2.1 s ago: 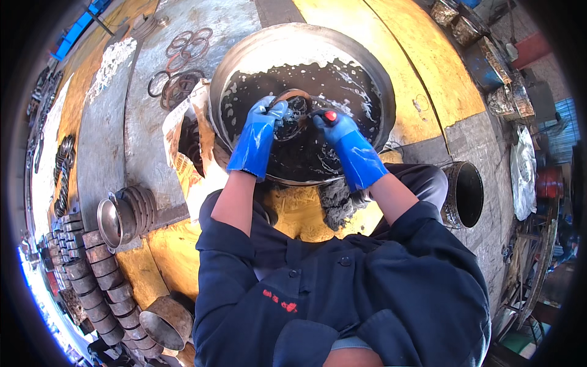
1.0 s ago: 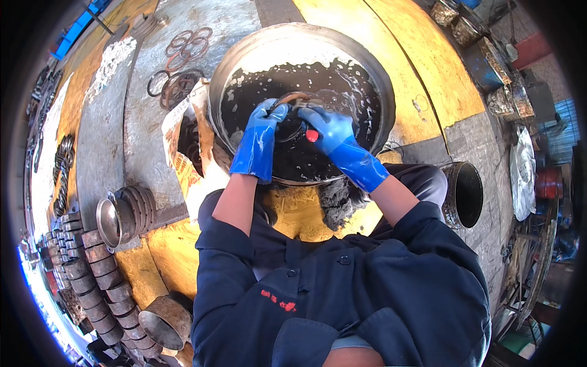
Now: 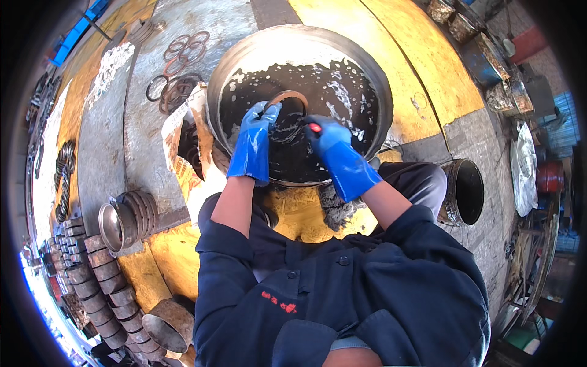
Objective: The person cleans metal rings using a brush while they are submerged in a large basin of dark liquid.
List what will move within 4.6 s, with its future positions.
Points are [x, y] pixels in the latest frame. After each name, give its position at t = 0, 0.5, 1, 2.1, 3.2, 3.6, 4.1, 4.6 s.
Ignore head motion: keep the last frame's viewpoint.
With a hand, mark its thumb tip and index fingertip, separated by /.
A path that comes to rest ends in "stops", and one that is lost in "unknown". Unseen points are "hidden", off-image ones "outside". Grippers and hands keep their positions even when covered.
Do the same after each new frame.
brush with red-tipped black handle: [306, 124] [318, 102] [339, 104] [369, 120] [344, 143] [343, 144] [340, 144] [337, 142]
wide rusty metal ring: [285, 116] [291, 124] [288, 110] [319, 117] hidden hidden hidden hidden
left hand: [282, 108]/[283, 109] [285, 121]/[283, 115] [277, 106]/[277, 101] [301, 120]/[302, 119] [271, 125]/[259, 112] [273, 135]/[266, 129] [272, 125]/[271, 123] [279, 132]/[279, 127]
right hand: [308, 129]/[310, 121] [322, 100]/[318, 104] [343, 95]/[340, 96] [353, 117]/[351, 110] [342, 140]/[343, 134] [340, 141]/[341, 134] [338, 141]/[339, 135] [335, 141]/[338, 134]

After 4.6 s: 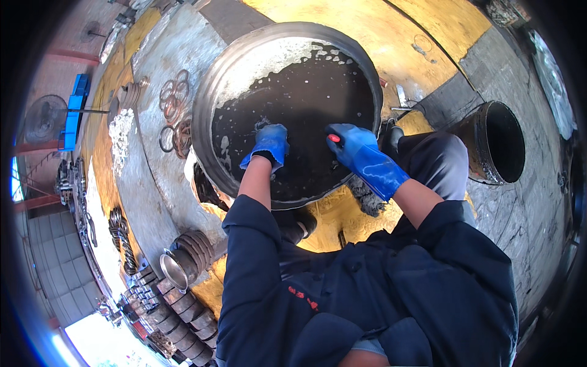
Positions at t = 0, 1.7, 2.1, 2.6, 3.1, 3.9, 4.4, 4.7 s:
brush with red-tipped black handle: [334, 140] [293, 119] [290, 120] [297, 113] [264, 114] [282, 138] [299, 146] [289, 127]
left hand: [281, 144]/[280, 138] [255, 151]/[256, 148] [242, 153]/[244, 148] [245, 141]/[246, 136] [237, 146]/[241, 142] [251, 137]/[253, 133] [264, 135]/[264, 128] [264, 139]/[265, 131]
right hand: [330, 140]/[332, 131] [289, 118]/[284, 119] [280, 122]/[276, 122] [288, 108]/[285, 110] [261, 120]/[252, 115] [282, 133]/[263, 127] [293, 144]/[298, 146] [287, 130]/[275, 114]

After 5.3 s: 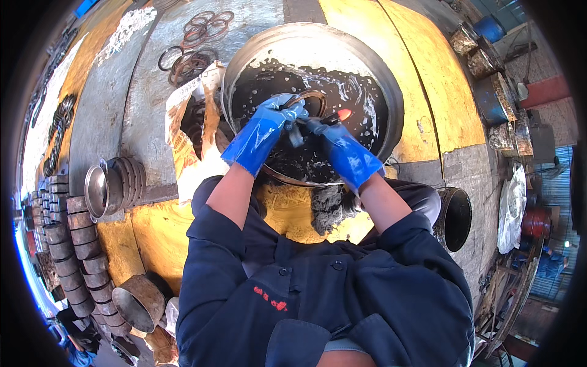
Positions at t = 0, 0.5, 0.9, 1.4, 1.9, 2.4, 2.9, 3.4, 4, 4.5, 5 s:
brush with red-tipped black handle: [314, 126] [320, 125] [330, 129] [331, 124] [340, 128] [325, 105] [319, 102] [325, 102] [326, 133] [324, 104] [313, 126]
bunch of thin metal rings: [301, 112] [306, 115] [286, 107] [294, 106] [292, 123] [288, 120] [284, 119] [283, 113] [280, 112] [284, 114] [287, 112]
left hand: [301, 108]/[303, 103] [307, 113]/[308, 109] [275, 96]/[278, 95] [272, 102]/[265, 93] [290, 121]/[292, 116] [284, 109]/[285, 103] [281, 108]/[282, 102] [280, 103]/[279, 96] [275, 100]/[275, 94] [279, 102]/[279, 96] [284, 104]/[285, 96]
right hand: [311, 123]/[307, 120] [307, 127]/[307, 124] [323, 127]/[319, 122] [321, 123]/[321, 121] [331, 127]/[330, 127] [321, 105]/[318, 98] [317, 105]/[313, 97] [320, 103]/[317, 100] [325, 133]/[324, 132] [321, 104]/[317, 97] [309, 123]/[306, 122]

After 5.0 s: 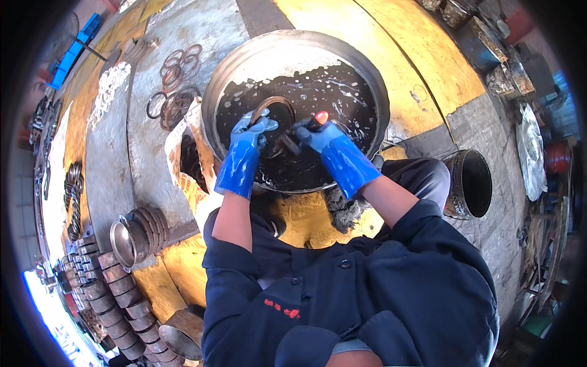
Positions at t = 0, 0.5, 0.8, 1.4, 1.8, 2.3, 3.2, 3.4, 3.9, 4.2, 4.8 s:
brush with red-tipped black handle: [301, 132] [302, 132] [301, 130] [289, 147] [319, 117] [326, 134] [332, 123] [305, 120] [313, 113] [306, 111] [324, 136]
bunch of thin metal rings: [271, 127] [280, 126] [278, 127] [276, 130] [291, 124] [269, 116] [282, 137] [271, 138] [270, 131] stops
left hand: [266, 120]/[265, 112] [278, 120]/[279, 113] [273, 120]/[275, 113] [272, 126]/[273, 117] [285, 117]/[288, 109] [254, 111]/[257, 106] [286, 136]/[286, 127] [268, 134]/[263, 127] [260, 123]/[259, 118] stops
right hand: [296, 130]/[294, 130] [297, 130]/[299, 132] [296, 125]/[295, 122] [287, 145]/[283, 146] [312, 122]/[311, 117] [321, 129]/[318, 128] [330, 126]/[328, 125] [303, 122]/[297, 117] [309, 119]/[301, 111] [303, 112]/[301, 110] [320, 137]/[321, 134]

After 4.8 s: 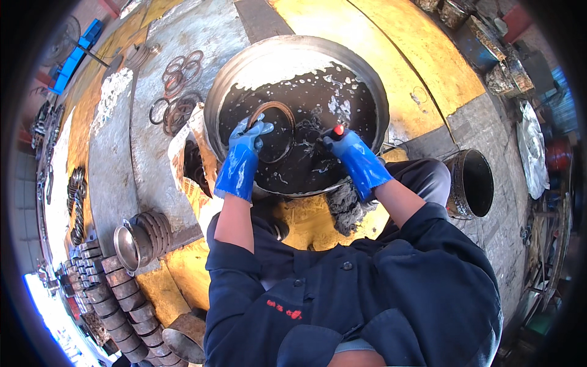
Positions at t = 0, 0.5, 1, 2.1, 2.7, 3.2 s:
brush with red-tipped black handle: [327, 139] [312, 115] [308, 125] [304, 136] [295, 146] [302, 137]
bunch of thin metal rings: [270, 132] [270, 127] [276, 130] [284, 131] stops
left hand: [264, 124]/[262, 117] [263, 121]/[263, 114] [274, 123]/[274, 115] [281, 126]/[283, 119] [280, 129]/[282, 122] [284, 124]/[286, 116]
right hand: [323, 139]/[325, 136] [310, 121]/[308, 117] [307, 126]/[304, 123] [307, 141]/[302, 126] [295, 143]/[293, 141] [310, 141]/[303, 125]

